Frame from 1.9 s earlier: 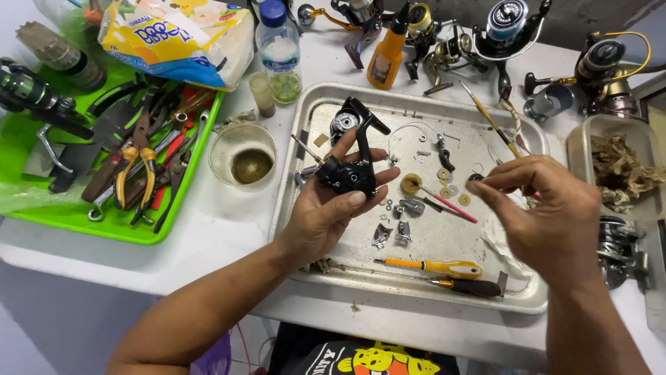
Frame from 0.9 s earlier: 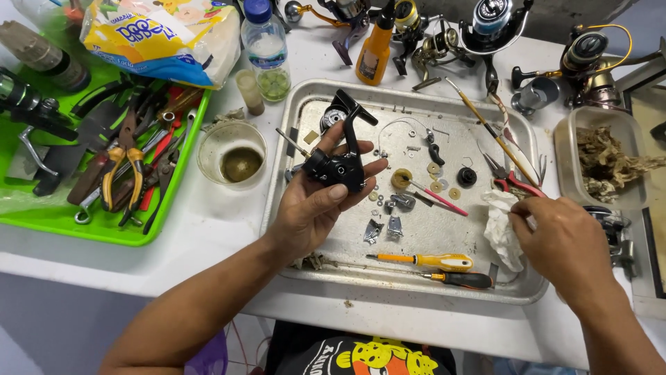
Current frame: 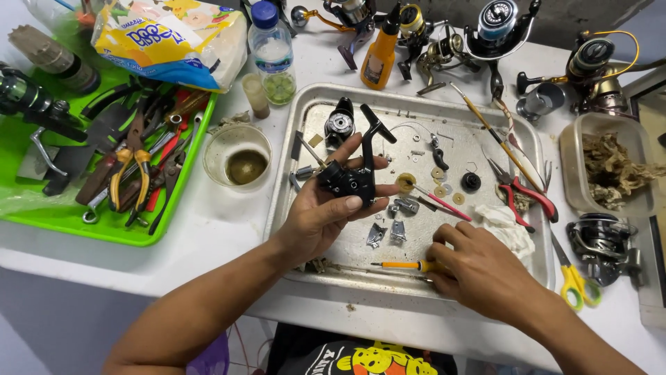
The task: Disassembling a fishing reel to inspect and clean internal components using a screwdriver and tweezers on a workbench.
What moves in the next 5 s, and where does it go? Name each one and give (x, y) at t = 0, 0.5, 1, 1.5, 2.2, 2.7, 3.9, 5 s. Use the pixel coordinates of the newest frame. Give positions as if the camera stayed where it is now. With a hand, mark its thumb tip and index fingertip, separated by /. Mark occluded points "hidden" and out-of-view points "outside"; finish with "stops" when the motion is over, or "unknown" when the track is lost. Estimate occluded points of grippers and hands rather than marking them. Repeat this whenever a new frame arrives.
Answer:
black fishing reel body: (350, 180) (352, 191) (358, 197) (363, 199) (362, 199) (359, 199) (344, 172) (349, 183)
yellow-orange screwdriver: (425, 266) (459, 218) (455, 215) (450, 218) (451, 209) (447, 214) (458, 210) (435, 217)
left hand: (359, 204)/(359, 138) (370, 218)/(372, 179) (378, 221)/(379, 185) (379, 221)/(385, 184) (379, 219)/(384, 183) (371, 214)/(382, 182) (363, 194)/(366, 157) (369, 203)/(371, 163)
right hand: (427, 275)/(430, 260) (456, 229)/(466, 208) (451, 228)/(459, 214) (436, 245)/(458, 213) (436, 219)/(444, 206) (419, 237)/(436, 198) (444, 226)/(440, 203) (429, 222)/(434, 223)

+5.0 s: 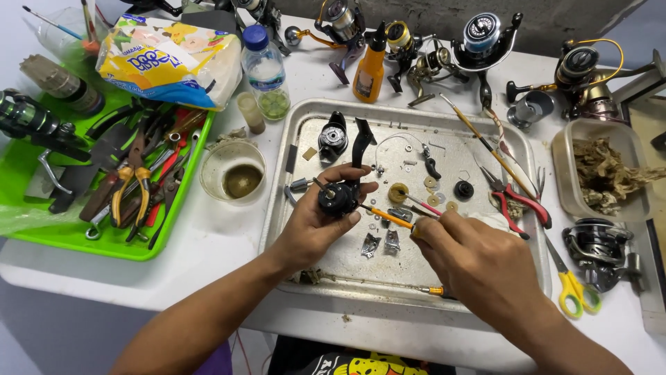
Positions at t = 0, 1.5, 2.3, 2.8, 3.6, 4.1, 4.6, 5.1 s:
yellow-orange screwdriver: (414, 228) (413, 228) (425, 228) (425, 231) (407, 239) (401, 239) (410, 242) (425, 236)
left hand: (359, 215)/(360, 176) (365, 222)/(370, 180) (347, 214)/(364, 179) (351, 220)/(366, 181) (354, 220)/(360, 188) (352, 203)/(345, 175) (359, 212)/(351, 186) (361, 219)/(359, 185)
right hand: (419, 232)/(424, 234) (407, 239)/(418, 232) (422, 240)/(417, 225) (423, 241)/(418, 229) (406, 246)/(412, 233) (401, 248)/(409, 230) (394, 256)/(418, 243) (419, 248)/(426, 222)

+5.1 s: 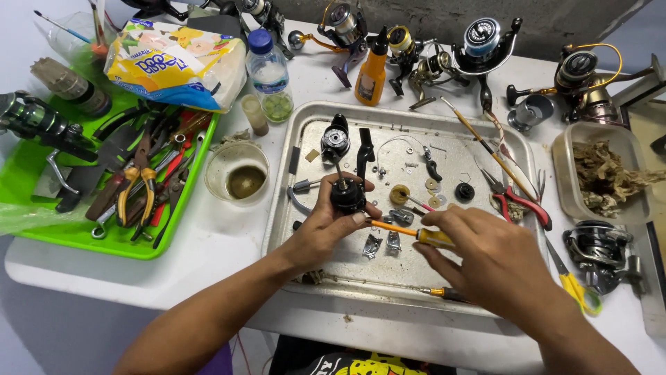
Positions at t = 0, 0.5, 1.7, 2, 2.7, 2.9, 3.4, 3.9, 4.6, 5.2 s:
yellow-orange screwdriver: (425, 235) (429, 228) (424, 232) (428, 230) (429, 234) (418, 223) (417, 223) (423, 232) (412, 216) (411, 219)
left hand: (361, 218)/(359, 185) (360, 217)/(365, 190) (365, 226)/(364, 191) (364, 224)/(361, 186) (363, 220)/(363, 187) (360, 218)/(360, 189) (358, 213)/(358, 188) stops
right hand: (419, 248)/(426, 222) (423, 237)/(429, 219) (420, 240)/(427, 233) (417, 244)/(425, 225) (413, 263)/(420, 223) (415, 232)/(419, 217) (414, 231)/(419, 219) (419, 245)/(422, 229) (415, 219)/(413, 215) (411, 224)/(408, 214)

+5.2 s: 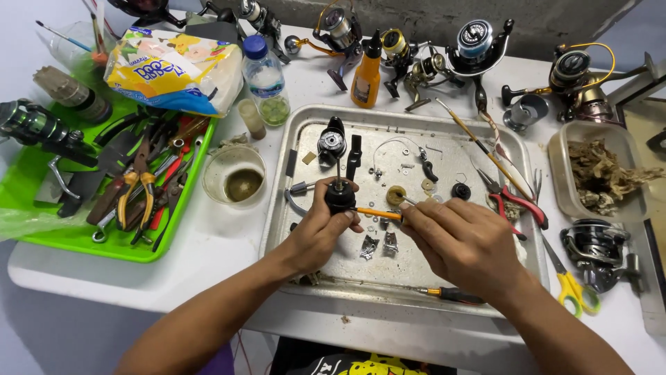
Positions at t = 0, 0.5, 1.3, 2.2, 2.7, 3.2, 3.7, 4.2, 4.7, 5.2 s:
black fishing reel body: (340, 195) (339, 196) (346, 200) (346, 200) (349, 204) (339, 201) (337, 206) (333, 207) (338, 214) (328, 212)
yellow-orange screwdriver: (404, 218) (406, 221) (407, 236) (412, 236) (407, 243) (423, 219) (415, 221) (414, 221) (413, 229) (398, 227)
left hand: (348, 213)/(352, 187) (347, 214)/(350, 186) (352, 221)/(351, 192) (352, 224)/(352, 195) (350, 225)/(354, 195) (353, 221)/(363, 178) (353, 226)/(351, 163) (342, 234)/(354, 168) (355, 243)/(360, 175) (351, 229)/(349, 172)
right hand: (404, 224)/(400, 213) (406, 224)/(403, 214) (410, 236)/(398, 238) (397, 241)/(390, 230) (400, 238)/(395, 249) (422, 227)/(407, 207) (418, 224)/(402, 213) (416, 218)/(398, 212) (413, 235)/(394, 226) (396, 236)/(398, 224)

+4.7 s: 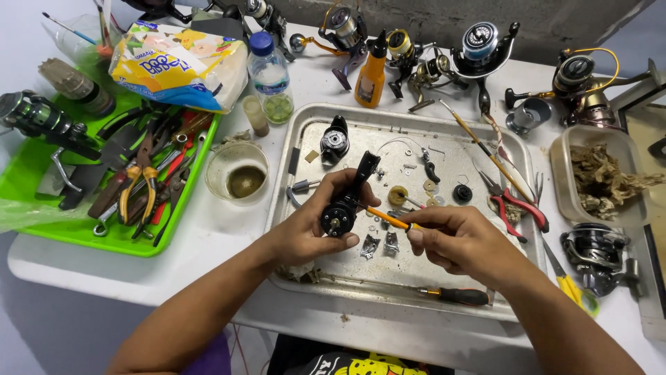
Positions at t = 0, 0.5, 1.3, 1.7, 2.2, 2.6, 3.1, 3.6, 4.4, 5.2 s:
black fishing reel body: (340, 213) (330, 210) (335, 213) (329, 189) (321, 183) (323, 186) (325, 189) (324, 192) (329, 194) (330, 191)
yellow-orange screwdriver: (415, 229) (400, 227) (401, 229) (413, 216) (395, 218) (392, 219) (396, 223) (390, 225) (393, 228) (385, 219)
left hand: (357, 242)/(364, 174) (353, 227)/(353, 171) (354, 230)/(353, 181) (350, 207)/(346, 157) (335, 196)/(339, 158) (338, 199)/(343, 157) (344, 206)/(347, 162) (346, 209)/(344, 161) (349, 216)/(349, 162) (352, 213)/(350, 163)
right hand: (415, 235)/(396, 226) (398, 236)/(400, 224) (403, 234)/(399, 235) (404, 228)/(399, 202) (403, 225)/(390, 213) (402, 224)/(389, 213) (404, 227)/(388, 217) (400, 225)/(398, 226) (395, 223)/(383, 223) (394, 226)/(386, 222)

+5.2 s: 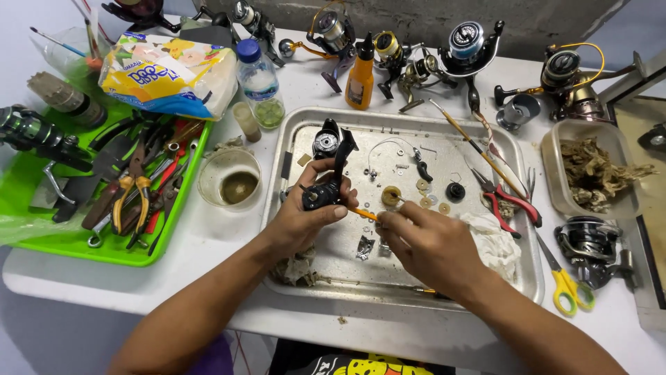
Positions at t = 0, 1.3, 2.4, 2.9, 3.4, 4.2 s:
yellow-orange screwdriver: (379, 219) (383, 228) (385, 232) (383, 232) (381, 230) (388, 241)
left hand: (345, 214)/(342, 164) (334, 180)/(348, 158) (348, 196)/(351, 161) (345, 196)/(345, 159) (341, 194)/(343, 158) (345, 209)/(345, 163)
right hand: (388, 225)/(379, 222) (388, 234)/(379, 225) (380, 238)/(383, 230) (377, 238)/(377, 228) (383, 238)/(378, 224) (376, 260)/(378, 226)

